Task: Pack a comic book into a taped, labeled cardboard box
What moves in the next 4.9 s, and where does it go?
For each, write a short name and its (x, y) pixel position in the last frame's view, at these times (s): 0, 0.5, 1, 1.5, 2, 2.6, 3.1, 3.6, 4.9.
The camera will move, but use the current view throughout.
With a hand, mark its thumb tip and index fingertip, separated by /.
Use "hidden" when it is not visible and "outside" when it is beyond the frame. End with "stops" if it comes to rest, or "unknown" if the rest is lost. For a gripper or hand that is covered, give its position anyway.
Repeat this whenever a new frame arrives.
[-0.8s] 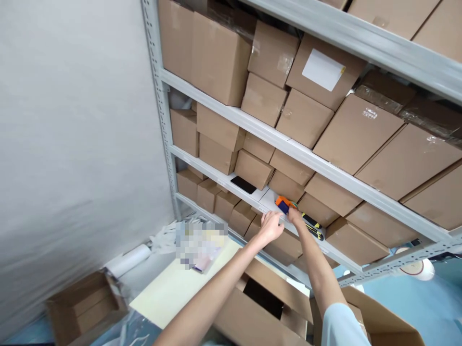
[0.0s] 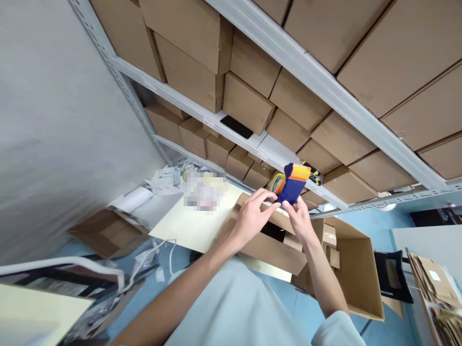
long brown cardboard box: (271, 242) (271, 242) (271, 242) (271, 242) (271, 242) (271, 242) (271, 242) (271, 242) (275, 231)
orange and blue tape dispenser: (292, 184) (283, 205) (268, 216) (259, 239) (285, 236) (273, 225) (265, 221) (260, 219) (327, 251)
left hand: (277, 203)/(277, 203) (262, 220)/(264, 211) (242, 214)/(250, 209) (233, 236)/(243, 239) (223, 224)/(222, 230) (224, 214)/(224, 222) (228, 204)/(223, 211) (233, 212)/(229, 216) (240, 214)/(237, 212)
right hand: (284, 199)/(278, 189) (271, 219)/(267, 216) (278, 229)/(276, 235) (272, 253)/(269, 258) (292, 254)/(298, 253) (278, 239)/(284, 242) (270, 233)/(276, 237) (263, 230)/(271, 236) (330, 262)/(334, 265)

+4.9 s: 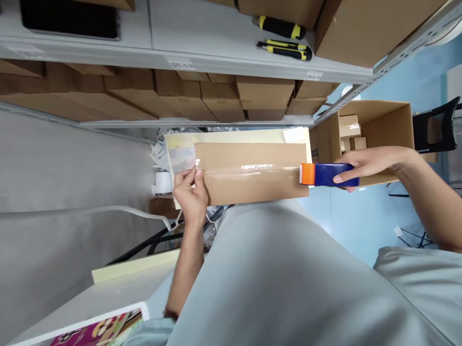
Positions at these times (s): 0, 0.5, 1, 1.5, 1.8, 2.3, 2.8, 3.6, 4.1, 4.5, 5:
orange and blue tape dispenser: (328, 175) (335, 169) (339, 167) (325, 167) (326, 164) (322, 118) (187, 3) (197, 17) stops
left hand: (200, 170)/(201, 167) (204, 172)/(208, 175) (205, 173)/(209, 179) (203, 174)/(206, 179) (204, 172)/(204, 171) (254, 148)/(262, 129) (207, 67)/(191, 11) (216, 174)/(197, 153) (246, 164)/(221, 140) (211, 159)/(186, 143) (249, 152)/(231, 129)
right hand: (336, 184)/(344, 180) (343, 166)/(349, 164) (354, 135)/(364, 155) (328, 176)/(338, 176) (327, 172)/(330, 172) (322, 134)/(331, 126) (202, 26)/(197, 17) (277, 145)/(286, 115) (296, 159)/(312, 146) (304, 159)/(305, 150) (262, 153)/(274, 131)

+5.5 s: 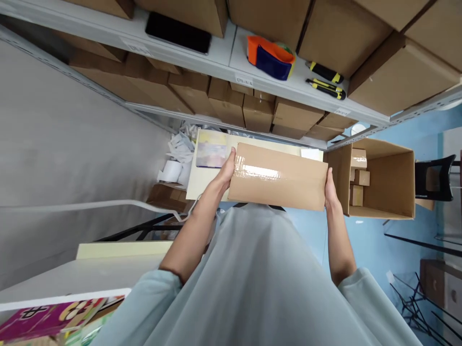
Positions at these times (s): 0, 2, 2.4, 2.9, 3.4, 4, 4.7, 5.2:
long brown cardboard box: (279, 178) (275, 159) stops
left hand: (235, 144)/(251, 153) (213, 153)/(228, 154) (223, 156)/(232, 158) (218, 150)/(220, 154) (213, 156)/(216, 159) (189, 163)/(192, 160) (194, 156)/(192, 151) (197, 151)/(197, 150)
right hand: (330, 168)/(312, 170) (318, 178)/(310, 174) (322, 176)/(312, 174) (324, 172)/(320, 176) unknown

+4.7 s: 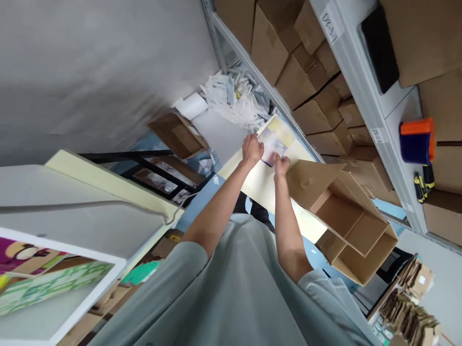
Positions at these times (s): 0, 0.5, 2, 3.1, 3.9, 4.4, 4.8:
comic book in plastic sleeve: (274, 141) (280, 141) (434, 268) (375, 234) (329, 212) (327, 211) (358, 234)
left hand: (262, 143)/(261, 134) (270, 143)/(271, 141) (400, 249)/(397, 222) (384, 232)/(374, 228) (319, 201)/(317, 201) (316, 204)/(315, 198) (329, 205)/(337, 184)
right hand: (278, 151)/(282, 154) (279, 156)/(280, 154) (438, 274)/(424, 267) (371, 232)/(372, 222) (337, 214)/(331, 213) (335, 215)/(332, 212) (371, 234)/(369, 224)

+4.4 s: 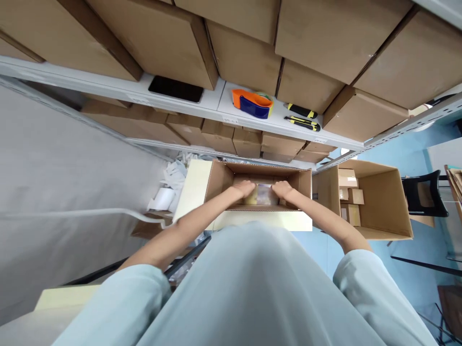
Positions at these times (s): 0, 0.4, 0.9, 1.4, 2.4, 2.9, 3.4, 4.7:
left hand: (253, 195)/(255, 191) (221, 190)/(206, 171) (216, 204)/(216, 193) (221, 205)/(222, 194) (212, 203)/(216, 192) (241, 201)/(239, 208) (240, 183)/(233, 176) (234, 184)/(231, 181)
right hand: (276, 192)/(275, 191) (295, 183)/(293, 176) (300, 161)/(296, 159) (284, 176)/(281, 165) (276, 165)/(278, 166) (278, 165)/(278, 163) (290, 200)/(290, 192) (293, 190)/(297, 191)

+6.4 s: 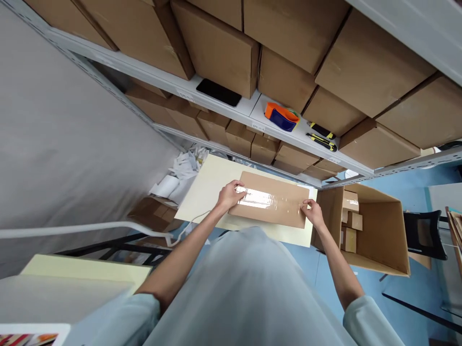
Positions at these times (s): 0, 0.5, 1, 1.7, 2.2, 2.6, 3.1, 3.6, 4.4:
long brown cardboard box: (270, 200) (261, 202) (242, 211) stops
orange and blue tape dispenser: (282, 117) (282, 117) (274, 111) (276, 153) (278, 193) (268, 213) (273, 220) (286, 231) (273, 200)
left hand: (244, 192)/(243, 186) (241, 188)/(244, 181) (263, 143)/(279, 131) (254, 178)/(255, 173) (258, 212)/(260, 209) (233, 214)/(239, 200) (245, 220)/(250, 224) (225, 214)/(226, 218) (234, 196)/(234, 199)
right hand: (303, 205)/(304, 204) (301, 199)/(301, 195) (279, 120)/(283, 113) (268, 165)/(271, 158) (261, 210)/(259, 201) (266, 230)/(268, 230) (273, 235)/(274, 235) (282, 243)/(291, 242) (265, 204)/(277, 206)

